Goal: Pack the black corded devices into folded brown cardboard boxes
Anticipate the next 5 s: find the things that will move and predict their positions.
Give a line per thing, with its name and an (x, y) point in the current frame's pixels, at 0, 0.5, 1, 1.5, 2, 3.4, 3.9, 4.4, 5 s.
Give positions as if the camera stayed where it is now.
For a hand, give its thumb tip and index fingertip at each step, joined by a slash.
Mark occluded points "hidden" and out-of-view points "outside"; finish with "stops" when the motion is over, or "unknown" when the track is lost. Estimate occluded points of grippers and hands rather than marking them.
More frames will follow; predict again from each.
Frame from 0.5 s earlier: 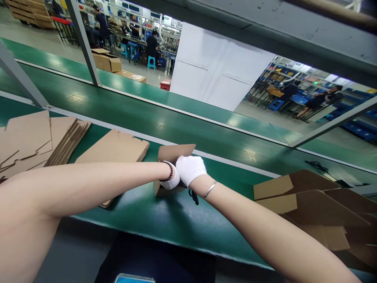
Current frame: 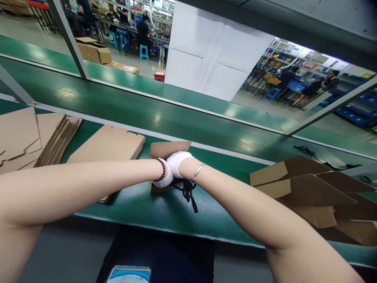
small brown cardboard box: (170, 166) (169, 166) (167, 163) (167, 163) (169, 163) (173, 165) (173, 166) (172, 164) (178, 159)
black corded device: (181, 177) (174, 174) (157, 171) (160, 177) (162, 170) (179, 164) (170, 171) (169, 169) (174, 166)

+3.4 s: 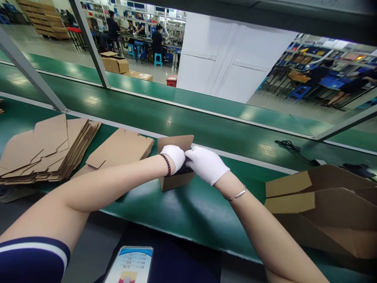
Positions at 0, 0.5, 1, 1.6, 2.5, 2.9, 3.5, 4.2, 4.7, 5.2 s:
small brown cardboard box: (176, 168) (178, 169) (175, 166) (179, 159) (177, 163) (173, 163) (167, 168) (174, 124) (173, 118) (173, 118)
black corded device: (183, 167) (176, 173) (174, 171) (178, 169) hidden hidden hidden hidden hidden hidden
small brown cardboard box: (121, 153) (121, 153) (121, 153) (121, 153) (121, 153) (121, 153) (121, 153) (121, 153) (107, 162) hidden
right hand: (187, 161)/(189, 161) (176, 169)/(177, 169) (183, 165)/(183, 165) (185, 165)/(180, 166) (185, 173)/(182, 163) (185, 175)/(181, 164) (188, 179)/(182, 165) (188, 132)/(184, 121) (181, 154)/(182, 144) (209, 164)/(198, 144)

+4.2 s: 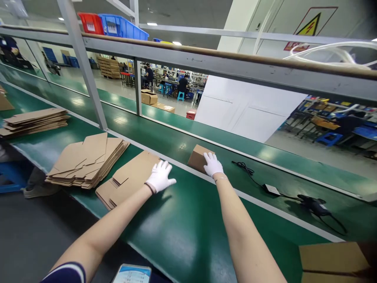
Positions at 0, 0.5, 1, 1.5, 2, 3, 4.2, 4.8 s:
small brown cardboard box: (200, 159) (210, 161) stops
small brown cardboard box: (133, 178) (145, 179) (207, 201) (234, 234) (226, 231) (219, 225) (216, 192) (204, 191)
left hand: (175, 181)/(172, 168) (170, 155)/(167, 154) (210, 166)/(187, 138) (222, 207)/(220, 201) (212, 198)/(203, 198) (210, 200)/(216, 206) unknown
right hand: (206, 164)/(203, 153) (197, 186)/(199, 175) (233, 204)/(222, 182) (261, 220)/(262, 205) (262, 217)/(247, 201) (241, 218)/(230, 213) (199, 212)/(228, 195) (205, 206)/(216, 190)

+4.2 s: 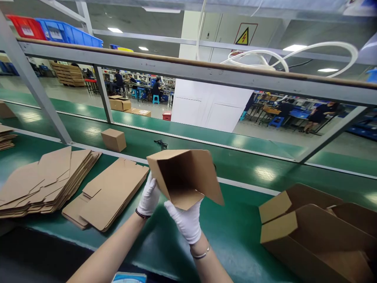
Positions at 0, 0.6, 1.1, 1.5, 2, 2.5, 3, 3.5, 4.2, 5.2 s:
small brown cardboard box: (181, 179) (179, 183) (180, 182) (181, 182) (179, 180) (175, 179) (172, 179) stops
right hand: (168, 200)/(192, 180) (181, 197)/(190, 180) (183, 198)/(193, 181) (183, 198)/(192, 182) (184, 195)/(187, 184) (183, 196)/(184, 186) (181, 198)/(183, 188) (180, 198)/(181, 189) stops

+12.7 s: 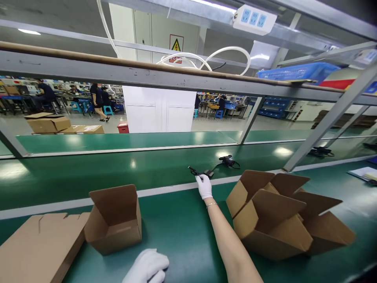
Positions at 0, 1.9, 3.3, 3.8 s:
black corded device: (225, 162) (199, 186) hidden hidden
left hand: (164, 277)/(169, 265) (170, 275)/(172, 240) outside/(102, 225) outside/(104, 230)
right hand: (198, 176)/(198, 177) (205, 181)/(208, 168) outside (136, 247)/(138, 251)

